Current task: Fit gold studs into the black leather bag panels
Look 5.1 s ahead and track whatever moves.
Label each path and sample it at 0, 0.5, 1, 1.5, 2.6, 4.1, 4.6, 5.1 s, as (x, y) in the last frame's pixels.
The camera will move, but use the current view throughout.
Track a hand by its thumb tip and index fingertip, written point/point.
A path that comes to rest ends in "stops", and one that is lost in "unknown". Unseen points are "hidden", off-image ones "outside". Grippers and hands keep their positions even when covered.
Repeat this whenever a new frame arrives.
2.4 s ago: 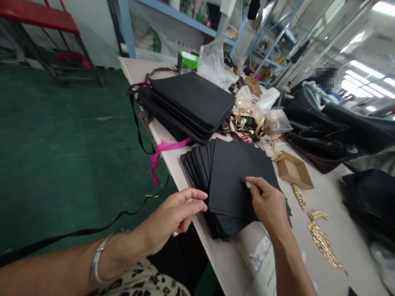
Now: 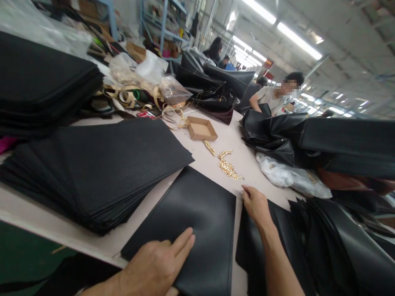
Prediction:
black leather panel: (190, 232) (193, 228) (189, 234) (187, 235) (180, 226) (268, 249) (283, 255) (283, 257)
left hand: (167, 288)/(194, 239) (178, 295)/(194, 243) (182, 285)/(192, 246) (181, 290)/(191, 246) (180, 277)/(188, 255) (178, 277)/(187, 271) (179, 262)/(187, 253) (177, 259)/(186, 254)
right hand: (245, 192)/(241, 186) (238, 180)/(238, 180) (238, 184)/(239, 185) (236, 193)/(234, 192) (192, 236)/(195, 243) (266, 270)/(267, 250) (230, 223)/(227, 210) (254, 228)/(249, 217)

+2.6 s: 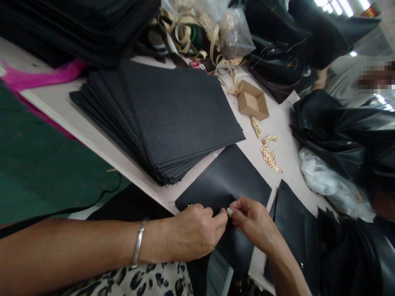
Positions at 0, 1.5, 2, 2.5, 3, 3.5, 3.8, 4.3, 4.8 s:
black leather panel: (227, 200) (320, 259) (340, 273) (327, 267) (310, 249) stops
handful of gold studs: hidden hidden hidden hidden (218, 213) (217, 226) hidden hidden hidden
left hand: (218, 238)/(225, 223) (222, 241)/(228, 238) (224, 230)/(228, 223) (222, 227)/(227, 224) (221, 224)/(232, 194) (208, 234)/(237, 197) (196, 229)/(223, 192) (186, 225)/(212, 189) (180, 221)/(203, 183)
right hand: (229, 209)/(229, 214) (291, 261)/(294, 246) (264, 210)/(262, 197) (285, 222)/(280, 210) (283, 285)/(286, 253) (244, 245)/(242, 226) (205, 223)/(200, 206) (197, 219)/(192, 206) (187, 213)/(182, 202)

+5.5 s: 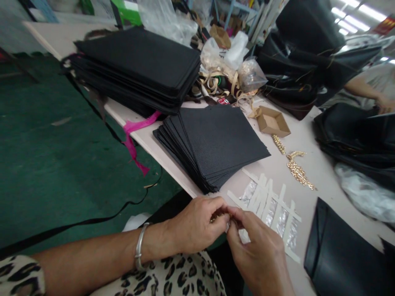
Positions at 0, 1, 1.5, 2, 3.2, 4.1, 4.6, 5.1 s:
black leather panel: (222, 140) (222, 140) (222, 140) (222, 140) (222, 140) (222, 140) (211, 158) (209, 173)
handful of gold studs: (216, 216) hidden hidden (204, 197) (194, 178) (176, 171) (164, 167) hidden
left hand: (226, 219)/(233, 220) (224, 228)/(233, 232) (210, 228)/(218, 232) (201, 206)/(213, 206) (188, 176)/(199, 179) (191, 167)/(196, 174) (184, 163)/(186, 162) (184, 171)/(186, 175)

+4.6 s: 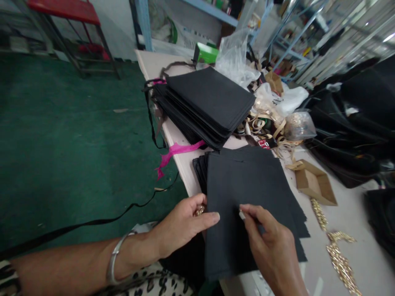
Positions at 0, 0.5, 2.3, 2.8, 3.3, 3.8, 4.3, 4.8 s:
black leather panel: (244, 210) (239, 230) outside outside outside outside outside outside
gold stud: (240, 210) (237, 218) hidden hidden hidden hidden hidden hidden
left hand: (222, 217)/(221, 211) (223, 233)/(219, 231) outside unknown
right hand: (247, 213)/(241, 208) (236, 218)/(233, 217) outside (363, 288)/(369, 290) outside outside outside outside

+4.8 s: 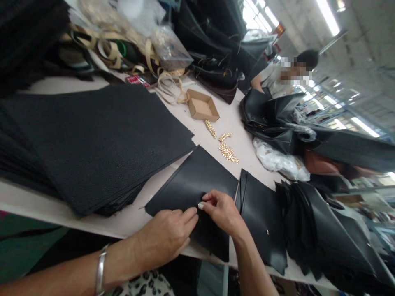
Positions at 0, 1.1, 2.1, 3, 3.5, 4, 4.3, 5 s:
black leather panel: (199, 197) (267, 217) stops
black leather panel: (105, 144) (105, 144) (105, 144) (69, 197) (125, 189) (199, 197) (194, 199) (196, 201)
handful of gold studs: hidden (191, 239) outside outside (10, 254) hidden hidden hidden
gold stud: hidden hidden (120, 135) (70, 182) hidden hidden hidden hidden
left hand: (186, 233)/(198, 223) (191, 247)/(204, 211) outside/(40, 192) outside/(35, 222) (55, 259)/(85, 189) (179, 230)/(202, 205) (183, 234)/(201, 207) (191, 243)/(200, 211)
right hand: (202, 205)/(202, 202) (254, 246)/(250, 231) (120, 136)/(124, 135) (58, 182)/(81, 180) (115, 184)/(127, 177) (219, 187)/(220, 179) (244, 172)/(241, 167) (239, 163)/(239, 163)

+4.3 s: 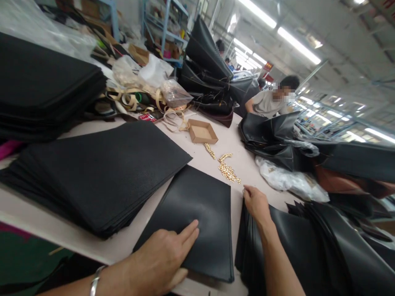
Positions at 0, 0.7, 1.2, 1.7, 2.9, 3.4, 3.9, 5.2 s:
black leather panel: (191, 222) (194, 225) (194, 222) (194, 222) (197, 240) (245, 219) (276, 255) (276, 255)
gold stud cap: hidden hidden (212, 218) (202, 229) (197, 242) (227, 204) (268, 229) (268, 229)
left hand: (179, 264)/(199, 232) (187, 276)/(197, 237) (189, 277)/(195, 240) (189, 276)/(193, 244) unknown
right hand: (246, 192)/(243, 187) (241, 183)/(242, 182) (207, 216)/(208, 218) (196, 227)/(196, 233) (209, 202)/(214, 182) (283, 213)/(277, 208) (278, 287)/(282, 269) (138, 246)/(129, 247)

